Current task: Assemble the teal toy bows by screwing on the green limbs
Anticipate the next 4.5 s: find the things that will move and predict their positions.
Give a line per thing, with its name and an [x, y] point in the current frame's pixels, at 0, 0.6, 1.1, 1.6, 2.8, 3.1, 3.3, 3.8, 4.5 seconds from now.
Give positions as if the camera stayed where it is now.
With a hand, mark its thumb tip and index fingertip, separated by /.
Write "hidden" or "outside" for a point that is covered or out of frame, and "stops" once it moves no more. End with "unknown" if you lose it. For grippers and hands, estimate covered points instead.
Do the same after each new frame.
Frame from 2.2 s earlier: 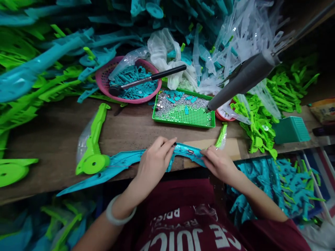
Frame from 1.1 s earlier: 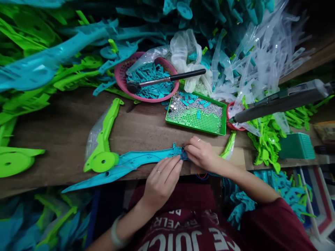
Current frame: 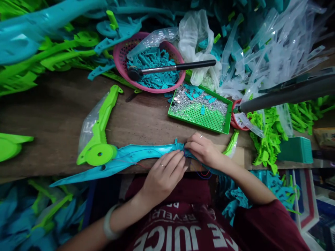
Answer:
teal bow half with green limbs: [177, 150] [177, 151] [178, 152] [176, 157] [177, 153] [177, 152] [177, 152] [177, 152] [170, 153]
left hand: [184, 167]/[186, 159] [179, 171]/[188, 165] [182, 169]/[185, 163] [148, 166]/[152, 151] [122, 158]/[121, 159] [123, 156]/[122, 160] [122, 156]/[124, 158] [122, 159]/[126, 160] [139, 165]/[143, 154]
right hand: [187, 149]/[185, 150] [188, 154]/[184, 153] [185, 156]/[188, 154] [185, 159]/[190, 158] [137, 155]/[139, 156] [138, 152]/[137, 154] [136, 155]/[139, 158] [139, 157]/[139, 158] [155, 151]/[151, 155]

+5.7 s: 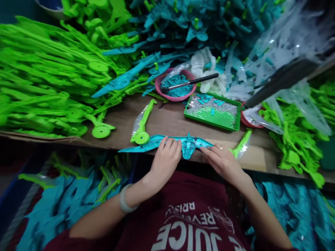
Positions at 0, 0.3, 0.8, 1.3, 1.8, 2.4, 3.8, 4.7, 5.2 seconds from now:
teal bow half with green limbs: [187, 145] [190, 146] [189, 144] [189, 144] [189, 144] [191, 140] [191, 138] [189, 139] [188, 140]
left hand: [180, 151]/[181, 142] [163, 151]/[161, 142] [154, 153]/[157, 146] [151, 153]/[156, 150] [152, 153]/[155, 151] [201, 151]/[204, 149] [201, 143]/[203, 141] [198, 142]/[199, 145] [196, 140]/[195, 144]
right hand: [205, 156]/[198, 149] [207, 157]/[199, 148] [160, 151]/[154, 143] [159, 154]/[155, 147] [160, 156]/[158, 151] [214, 149]/[211, 144] [210, 139]/[213, 139] [211, 137]/[209, 139] [211, 146]/[212, 149]

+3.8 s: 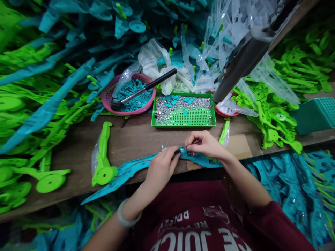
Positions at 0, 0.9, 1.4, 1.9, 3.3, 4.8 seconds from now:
left hand: [179, 155]/[181, 150] [176, 154]/[178, 156] [174, 152]/[175, 155] [177, 153]/[178, 155] stops
right hand: [185, 149]/[189, 148] [189, 142]/[189, 145] [192, 153]/[194, 155] [200, 156]/[199, 157] [207, 158]/[202, 154] [203, 166]/[202, 165]

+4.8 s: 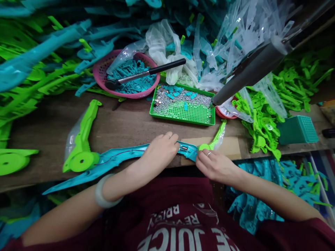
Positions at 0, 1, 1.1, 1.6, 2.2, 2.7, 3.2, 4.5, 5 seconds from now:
left hand: [173, 148]/[173, 150] [192, 152]/[195, 149] [190, 150]/[190, 149] [184, 151]/[184, 149] [184, 150]/[187, 149] [186, 153]/[187, 152] [186, 150]/[185, 150] [189, 155]/[187, 151] [191, 155]/[191, 153]
right hand: [199, 162]/[197, 162] [199, 156]/[197, 159] [198, 156]/[197, 159] [196, 158]/[194, 162] [196, 156]/[192, 156] [195, 157]/[190, 154] [196, 159]/[193, 159] [190, 154]/[193, 157] [199, 160]/[192, 158]

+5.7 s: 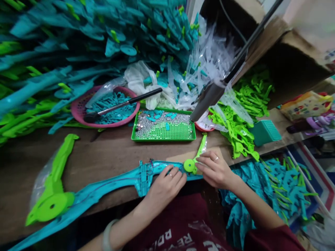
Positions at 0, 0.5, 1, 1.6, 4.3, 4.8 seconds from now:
teal bow half with green limbs: [143, 176] [147, 170] [150, 170] [150, 174] [159, 197] [159, 197]
teal bow cover half: hidden hidden hidden hidden [147, 150] [153, 167]
left hand: [180, 175]/[185, 172] [178, 177]/[182, 177] [176, 177]/[180, 174] [176, 180]/[179, 176] unknown
right hand: [199, 171]/[192, 166] [189, 182]/[184, 172] [188, 181]/[183, 171] [188, 180]/[186, 173] [165, 150]/[149, 135] [169, 165]/[154, 155]

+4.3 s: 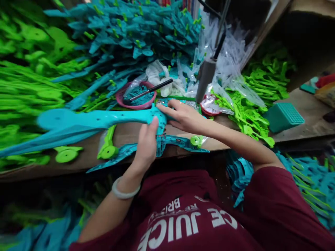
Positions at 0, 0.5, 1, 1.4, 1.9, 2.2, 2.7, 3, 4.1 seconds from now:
teal bow cover half: [154, 119] [162, 138] [152, 144] [151, 146] [160, 141] [158, 140] [161, 145] [171, 145] [174, 141]
right hand: [168, 121]/[156, 108] [174, 138]/[163, 129] [163, 144]/[153, 134] [171, 146]/[166, 133] [186, 152]/[178, 134] [184, 150]/[176, 133] [202, 157]/[197, 146] [223, 133]/[224, 124] [180, 132]/[178, 134]

